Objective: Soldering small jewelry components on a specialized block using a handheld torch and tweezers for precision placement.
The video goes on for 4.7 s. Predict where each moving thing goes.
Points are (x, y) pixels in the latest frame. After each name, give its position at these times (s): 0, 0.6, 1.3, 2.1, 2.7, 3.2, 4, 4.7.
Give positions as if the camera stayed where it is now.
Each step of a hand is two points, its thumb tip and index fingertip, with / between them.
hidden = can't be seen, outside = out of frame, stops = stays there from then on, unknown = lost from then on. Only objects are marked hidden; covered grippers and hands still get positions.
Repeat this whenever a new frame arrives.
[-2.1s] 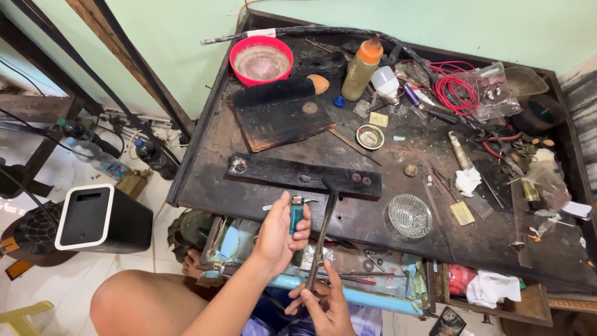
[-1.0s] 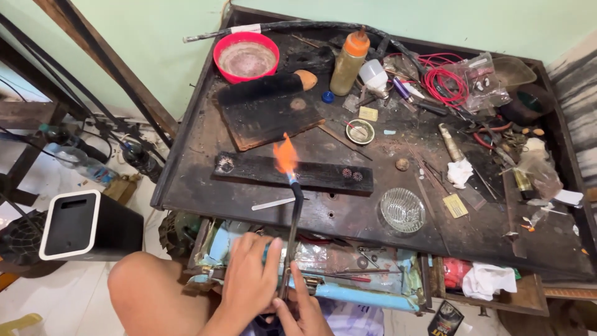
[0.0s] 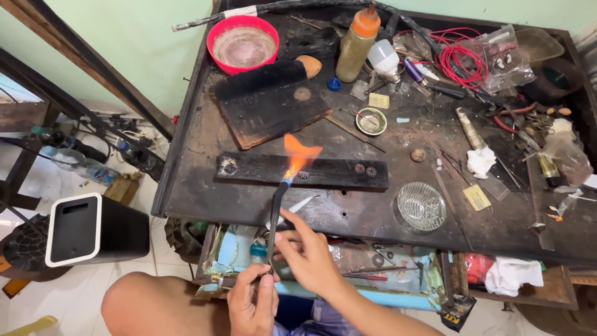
metal tweezers: (296, 207) (347, 190) (334, 192) stops
right hand: (278, 237)/(278, 210) (352, 209)/(346, 200) (342, 200)/(341, 194) (339, 200)/(338, 195) (339, 198)/(338, 193) stops

